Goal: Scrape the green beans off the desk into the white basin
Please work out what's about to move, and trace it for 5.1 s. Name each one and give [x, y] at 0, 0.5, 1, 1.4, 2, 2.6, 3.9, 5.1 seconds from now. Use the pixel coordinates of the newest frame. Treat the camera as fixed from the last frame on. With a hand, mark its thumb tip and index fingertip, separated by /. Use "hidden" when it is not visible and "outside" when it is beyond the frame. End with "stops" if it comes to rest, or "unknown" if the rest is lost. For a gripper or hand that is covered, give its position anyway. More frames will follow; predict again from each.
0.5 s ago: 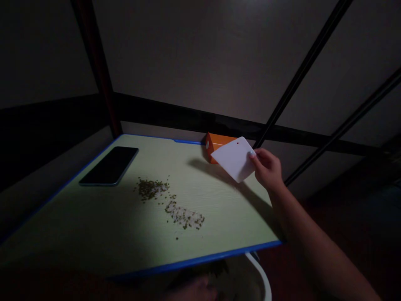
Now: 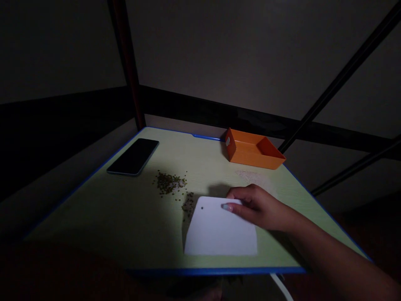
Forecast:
white plastic scraper: [221, 227] [228, 197] [238, 182] [241, 171] [238, 176] [245, 184] [251, 188] [258, 202]
pile of green beans mixed with rice: [176, 190] [178, 187] [187, 190] stops
right hand: [225, 208]/[229, 213] [232, 183]/[236, 190] [244, 166]/[250, 175] [251, 161]/[250, 165] [243, 164]/[240, 164] [245, 172]/[248, 175] [252, 174]/[258, 179] [258, 188]/[264, 191]

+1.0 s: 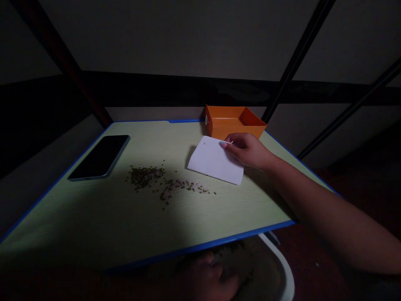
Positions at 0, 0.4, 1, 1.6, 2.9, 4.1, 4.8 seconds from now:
white plastic scraper: [216, 161] [219, 149] [217, 154] [224, 162] [229, 164] [238, 176] [233, 180]
left hand: [225, 300]/[231, 280] [225, 297]/[228, 278] [225, 294]/[229, 275] [227, 295]/[231, 273] outside/[229, 275] outside/[230, 280] [228, 299]/[228, 280]
right hand: [219, 143]/[228, 152] [227, 137]/[228, 141] [218, 141]/[217, 142] [221, 150]/[227, 151] [228, 150]/[235, 153] [236, 163]/[243, 164] [232, 168]/[244, 167]

